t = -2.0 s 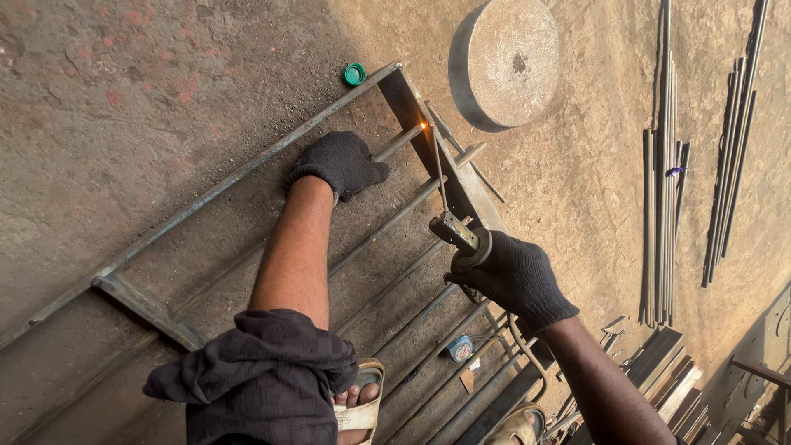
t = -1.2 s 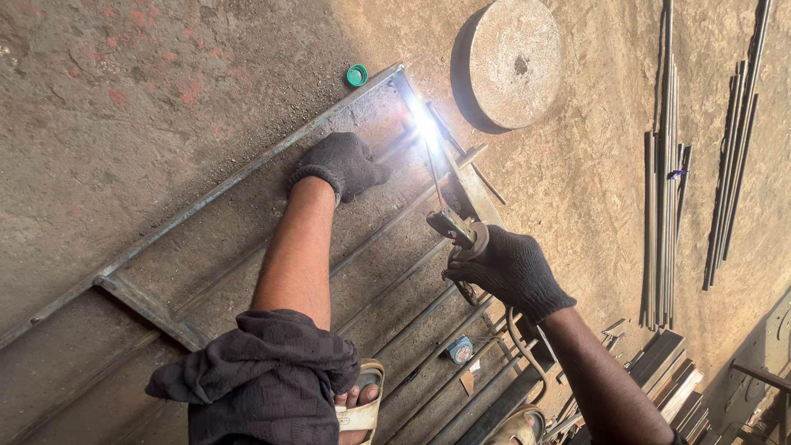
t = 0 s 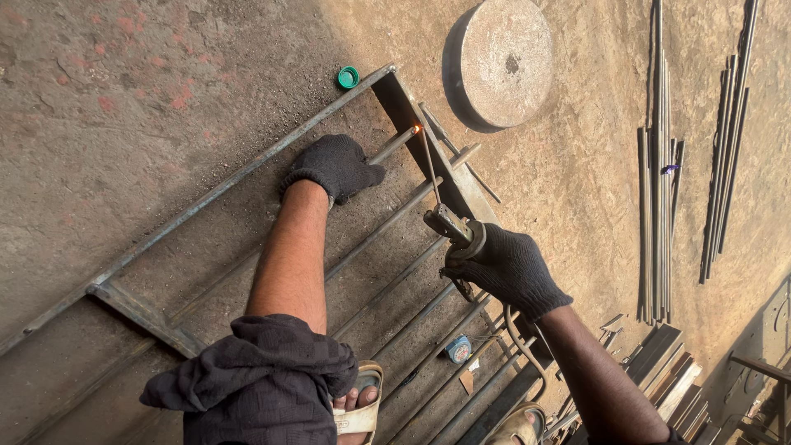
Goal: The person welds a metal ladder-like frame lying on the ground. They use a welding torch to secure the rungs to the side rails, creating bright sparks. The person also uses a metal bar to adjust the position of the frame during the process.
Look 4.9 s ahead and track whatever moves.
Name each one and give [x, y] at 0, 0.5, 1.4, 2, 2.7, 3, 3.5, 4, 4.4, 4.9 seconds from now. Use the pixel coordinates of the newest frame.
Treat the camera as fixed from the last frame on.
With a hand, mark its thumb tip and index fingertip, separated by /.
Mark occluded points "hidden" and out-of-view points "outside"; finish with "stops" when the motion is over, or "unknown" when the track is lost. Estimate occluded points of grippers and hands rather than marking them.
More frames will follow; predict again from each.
welding electrode holder with rod: [461, 234] [459, 232] [462, 237] [459, 233] [559, 244] [487, 238] [455, 223] [458, 220] [455, 224] [467, 225]
left hand: [383, 175]/[357, 166] [397, 180]/[370, 169] [389, 175]/[362, 175] [388, 173]/[361, 166] [387, 169]/[357, 159] [383, 156]/[355, 165] [385, 152]/[365, 144] [387, 151]/[364, 151] [390, 147]/[355, 144] [367, 176]/[335, 173]
right hand: [454, 267]/[459, 247] [444, 270]/[457, 248] [453, 269]/[459, 249] [452, 266]/[459, 243] [537, 278]/[545, 247] [487, 249]/[493, 239] [462, 232]/[475, 232] [465, 220]/[473, 221] [457, 226]/[473, 223] [458, 259]/[471, 239]

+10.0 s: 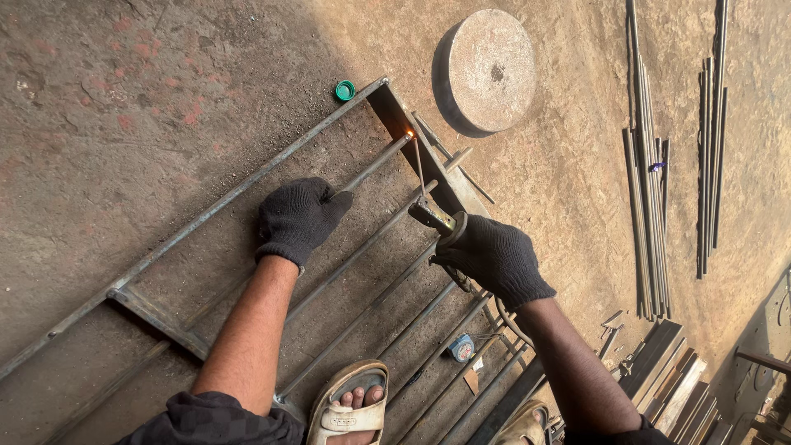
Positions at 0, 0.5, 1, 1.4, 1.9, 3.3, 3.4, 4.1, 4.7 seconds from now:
welding electrode holder with rod: [447, 226] [444, 223] [452, 221] [451, 221] [445, 222] [451, 222] [451, 221] [455, 224] [455, 212]
right hand: [439, 255]/[450, 234] [431, 256]/[448, 245] [444, 249]/[452, 223] [439, 253]/[457, 238] [429, 252]/[452, 234] [449, 241]/[463, 229] [454, 238]/[467, 226] [452, 256]/[466, 240] [446, 238]/[449, 220]

